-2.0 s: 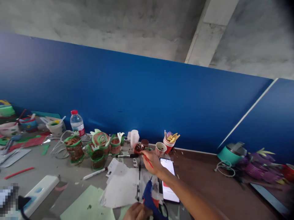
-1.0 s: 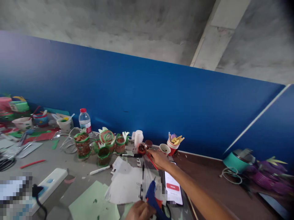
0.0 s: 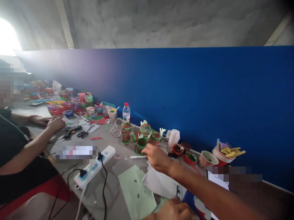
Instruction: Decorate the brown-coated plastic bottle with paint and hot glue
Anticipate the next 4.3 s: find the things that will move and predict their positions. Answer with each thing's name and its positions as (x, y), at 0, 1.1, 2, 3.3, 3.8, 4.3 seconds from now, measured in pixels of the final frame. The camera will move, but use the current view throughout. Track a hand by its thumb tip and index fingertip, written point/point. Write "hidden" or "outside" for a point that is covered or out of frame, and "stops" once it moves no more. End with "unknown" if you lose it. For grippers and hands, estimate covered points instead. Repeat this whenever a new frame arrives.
left hand: outside/(197, 219) outside/(197, 219) (187, 201)/(190, 200) unknown
right hand: (147, 154)/(143, 155) (182, 202)/(174, 202) (211, 214)/(199, 212) (227, 211)/(214, 192) (222, 207)/(208, 191) (233, 209)/(219, 198)

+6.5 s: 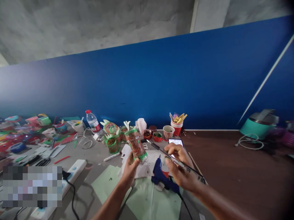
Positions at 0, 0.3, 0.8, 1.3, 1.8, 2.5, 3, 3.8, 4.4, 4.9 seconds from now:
brown-coated plastic bottle with green trim: (136, 145) (138, 147) (137, 147) (138, 147) (141, 148) stops
black and clear pen: (176, 161) (172, 160) (161, 168) (161, 176) (160, 180) stops
left hand: (139, 158)/(138, 148) (142, 161)/(141, 149) (144, 160)/(141, 152) (144, 160)/(141, 154) (146, 162)/(140, 155) stops
right hand: (168, 157)/(168, 156) (162, 155)/(155, 148) (153, 162)/(149, 151) (152, 166)/(146, 160) (151, 168)/(145, 162) (150, 165)/(145, 162) stops

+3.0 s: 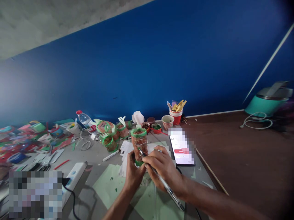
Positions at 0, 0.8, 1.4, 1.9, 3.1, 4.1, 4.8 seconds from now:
black and clear pen: (161, 179) (161, 179) (161, 180) (161, 180) (162, 180) (166, 170) (167, 171)
right hand: (148, 164)/(141, 162) (148, 163)/(141, 161) (148, 164)/(142, 161) (148, 164)/(142, 162) (148, 164)/(142, 161) (152, 156)/(146, 154) (152, 157)/(147, 155)

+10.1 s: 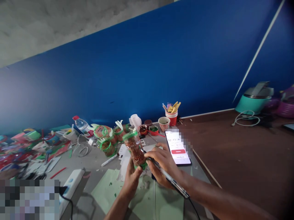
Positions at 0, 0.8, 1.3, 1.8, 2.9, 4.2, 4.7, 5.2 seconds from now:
brown-coated plastic bottle with green trim: (135, 150) (135, 150) (132, 147) (131, 147) hidden (129, 145) stops
black and clear pen: (164, 173) (166, 172) (168, 174) (167, 176) (158, 173) (153, 165) (150, 163) (151, 162)
left hand: (140, 166)/(139, 152) (139, 166)/(139, 152) (138, 160)/(137, 152) (138, 159)/(136, 153) unknown
right hand: (150, 160)/(144, 157) (150, 159)/(145, 157) (151, 161)/(145, 159) (150, 164)/(144, 162) (147, 162)/(140, 158) (155, 159)/(150, 158) (154, 157)/(151, 156) (155, 157)/(150, 153)

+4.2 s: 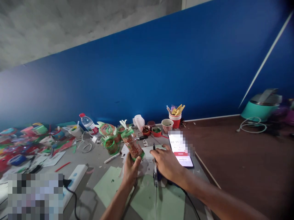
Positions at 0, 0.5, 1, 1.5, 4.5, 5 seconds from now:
black and clear pen: (155, 165) (152, 164) (153, 162) (150, 165) (154, 156) (154, 156)
right hand: (157, 159)/(153, 159) (157, 158)/(154, 157) (158, 157)/(153, 154) (157, 158)/(153, 152) (142, 183)/(144, 183) (142, 183)/(143, 183)

